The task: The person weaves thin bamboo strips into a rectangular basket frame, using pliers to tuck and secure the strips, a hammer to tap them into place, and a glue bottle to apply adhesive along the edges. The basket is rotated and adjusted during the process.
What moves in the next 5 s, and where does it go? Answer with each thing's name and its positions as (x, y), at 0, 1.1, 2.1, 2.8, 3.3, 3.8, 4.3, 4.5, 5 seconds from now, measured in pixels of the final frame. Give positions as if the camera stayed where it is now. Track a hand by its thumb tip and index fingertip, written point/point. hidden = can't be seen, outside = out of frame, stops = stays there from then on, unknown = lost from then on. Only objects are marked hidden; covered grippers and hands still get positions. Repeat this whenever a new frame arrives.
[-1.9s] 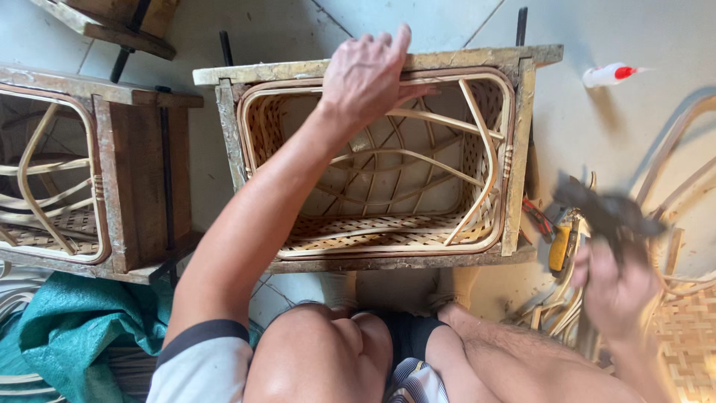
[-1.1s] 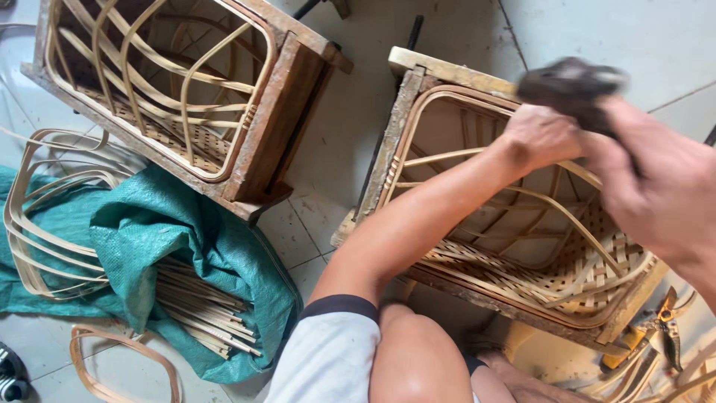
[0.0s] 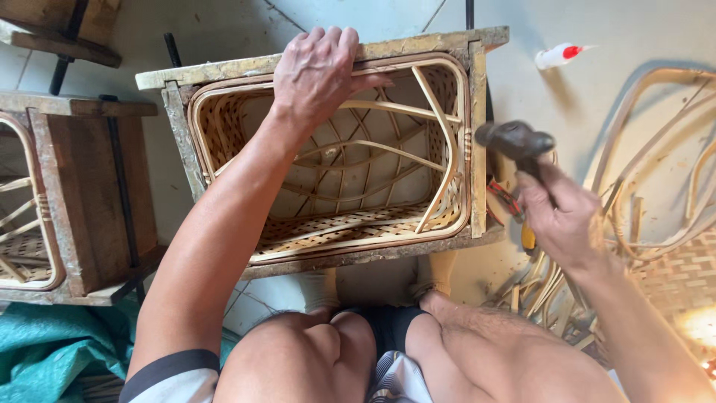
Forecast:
woven basket in wooden mold: (330, 157) (347, 155) (362, 133) (349, 116) (346, 122) (341, 124) (336, 126) (339, 121) (345, 115)
ball-peen hammer: (526, 162) (468, 252) stops
red-handled pliers: (505, 199) (505, 199) (560, 176) (215, 113) (224, 110) (221, 111) (268, 128) (331, 153) (192, 204)
left hand: (386, 86)/(340, 53) (186, 129)/(153, 114) (199, 146)/(183, 115) (186, 133)/(169, 107) (182, 136)/(166, 106) (181, 140)/(166, 110) (172, 164)/(168, 126) (246, 245)/(173, 206) (239, 207)/(193, 180)
right hand: (520, 174)/(516, 168) (475, 222)/(476, 214) (558, 199)/(555, 189) (301, 132)/(284, 114) (304, 126)/(294, 109) (297, 124)/(316, 111) (346, 143)/(348, 112) (396, 182)/(392, 158) (279, 210)/(297, 191)

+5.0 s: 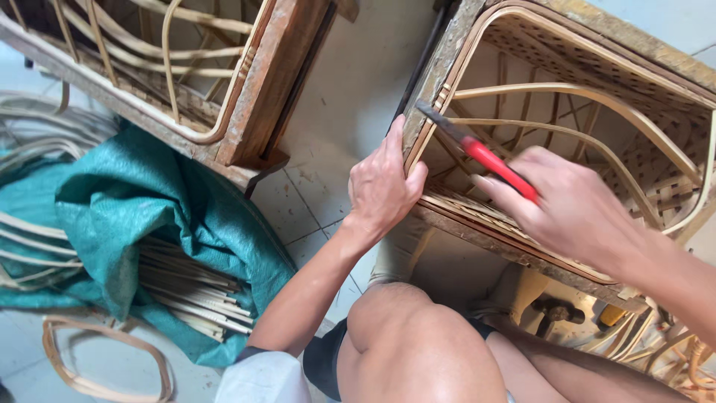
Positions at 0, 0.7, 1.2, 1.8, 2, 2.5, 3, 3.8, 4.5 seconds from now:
woven basket in wooden mold: (571, 140) (527, 152) (518, 154) (516, 151) (511, 149) (520, 148) (526, 149) (526, 149) (536, 138)
red-handled pliers: (472, 148) outside (710, 349) (710, 353) (680, 347) (639, 320) (626, 282) (556, 332) (553, 321)
left hand: (417, 164)/(397, 115) (477, 259)/(491, 223) (519, 260)/(521, 249) (541, 274)/(541, 253) (534, 269)/(532, 253) (535, 263)/(526, 247) (536, 261)/(528, 249) (461, 256)/(485, 227) (483, 249)/(491, 218)
right hand: (489, 192)/(503, 183) outside/(596, 365) outside/(597, 363) outside/(593, 374) outside/(583, 382) (659, 370)/(668, 339) (684, 312)/(680, 286) (546, 345)/(554, 348) (567, 338)/(578, 340)

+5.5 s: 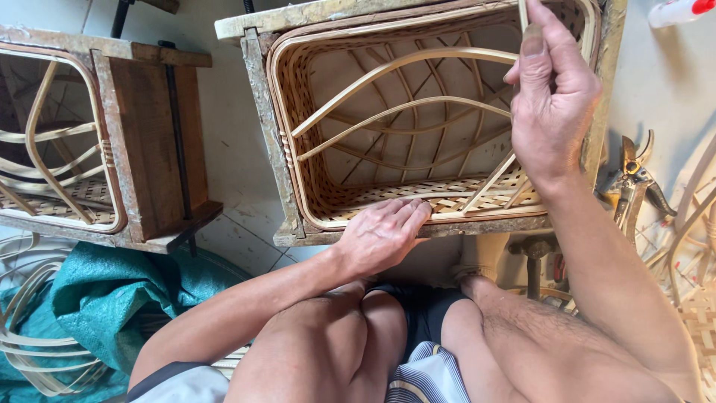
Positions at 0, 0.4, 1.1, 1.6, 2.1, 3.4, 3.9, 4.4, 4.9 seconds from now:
woven basket in wooden mold: (431, 118) (432, 118) (422, 115) (432, 108) (434, 126) (477, 113) (427, 110) (417, 113) (484, 114)
bent bamboo strip: (506, 166) (506, 164) (499, 165) (549, 115) stops
bent bamboo strip: hidden hidden hidden hidden hidden (476, 167) (499, 118) stops
left hand: (421, 238)/(424, 206) (451, 115)/(435, 54) (456, 30)/outside (426, 32)/outside (417, 255)/(418, 205) (406, 42)/outside (390, 75)/(405, 37) (369, 241)/(372, 209) (389, 247)/(385, 212)
right hand: (528, 45)/(532, 13) (500, 57)/(510, 25) (486, 70)/(488, 39) outside (570, 290)/(573, 260) (456, 72)/(458, 37) (641, 151)/(641, 126) (670, 244)/(680, 240) (505, 40)/(508, 7)

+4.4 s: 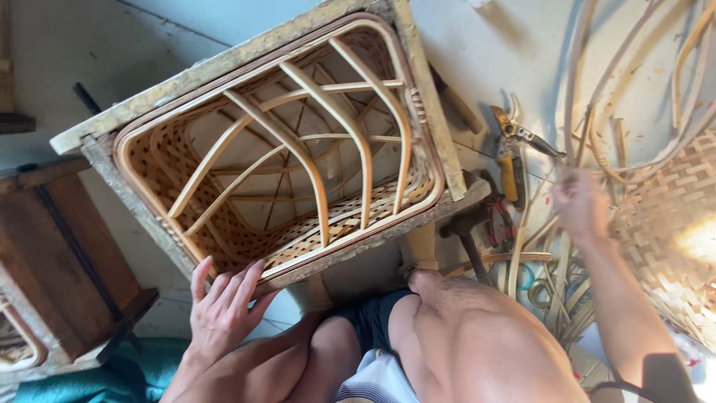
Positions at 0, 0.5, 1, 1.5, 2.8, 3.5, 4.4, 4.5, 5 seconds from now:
woven basket in wooden mold: (280, 151) (329, 137) (323, 129) (328, 133) (313, 138) (320, 137) (313, 145) (313, 139) (320, 143)
ball-peen hammer: (468, 237) (468, 237) (468, 237) (468, 237) (460, 239) (445, 218) (564, 177) (565, 178) (511, 196)
bent bamboo strip: hidden (323, 192) (275, 197) (291, 201) (256, 169) stops
left hand: (273, 285)/(259, 256) (290, 285)/(268, 256) (285, 283)/(261, 257) (185, 115)/(159, 76) (269, 294)/(288, 268) (274, 289)/(289, 260) (274, 286)/(297, 258) (274, 286)/(296, 258) (281, 289)/(272, 263)
right hand: (561, 187)/(569, 180) (278, 86)/(263, 60) (190, 114)/(180, 83) (207, 132)/(197, 104) outside/(337, 366) (395, 261)/(362, 234) (518, 206)/(519, 195) (524, 206)/(526, 193) (472, 231)/(463, 207)

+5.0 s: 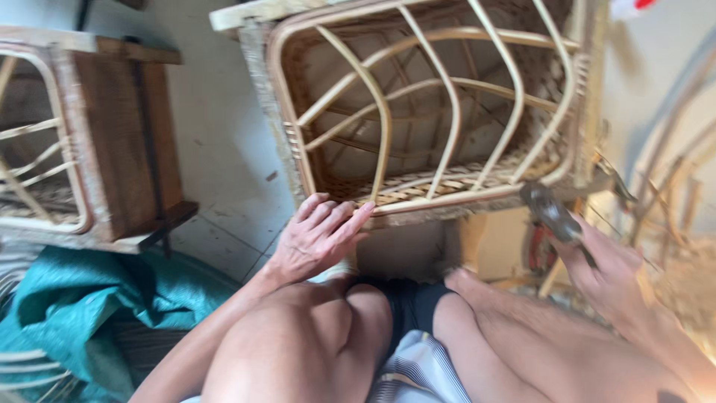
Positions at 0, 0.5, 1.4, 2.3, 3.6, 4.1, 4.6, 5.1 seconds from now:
woven basket in wooden mold: (431, 106) (455, 87) (455, 87) (455, 87) (403, 110) (422, 92) (420, 90) outside
ball-peen hammer: (562, 224) (448, 242) (293, 134) outside (675, 27) (633, 166) (623, 219) outside
left hand: (357, 232)/(370, 201) (347, 227)/(335, 195) (250, 170)/(280, 149) (200, 30)/(197, 4) outside (387, 220)/(385, 182) (348, 220)/(343, 189) (310, 71)/(277, 38)
right hand: (563, 235)/(564, 209) (463, 257)/(445, 218) (297, 159)/(272, 117) outside (659, 47)/(653, 28) (627, 186)/(614, 186) (610, 232)/(601, 233) outside

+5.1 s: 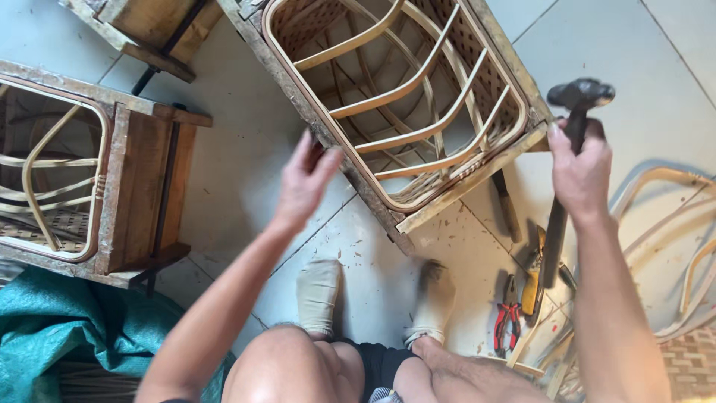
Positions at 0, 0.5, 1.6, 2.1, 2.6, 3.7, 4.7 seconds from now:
woven basket in wooden mold: (397, 90) (408, 92) (409, 83) (404, 98) (408, 103) (389, 114) (399, 121)
ball-peen hammer: (577, 123) (547, 198) (512, 253) (512, 253) (521, 264) (276, 214) (435, 228)
long dark-bladed knife: (503, 199) (503, 199) (460, 237) (575, 260) (592, 250) stops
left hand: (334, 145)/(311, 117) (324, 132)/(305, 100) (377, 211)/(368, 182) (357, 213)/(352, 182) (334, 178)/(292, 149) (271, 212)/(288, 188) (350, 222)/(358, 200)
right hand: (561, 128)/(567, 125) (522, 202)/(524, 202) (451, 256)/(467, 250) (553, 303)/(583, 299) (514, 283)/(528, 280) (342, 234)/(322, 200) (466, 271)/(462, 235)

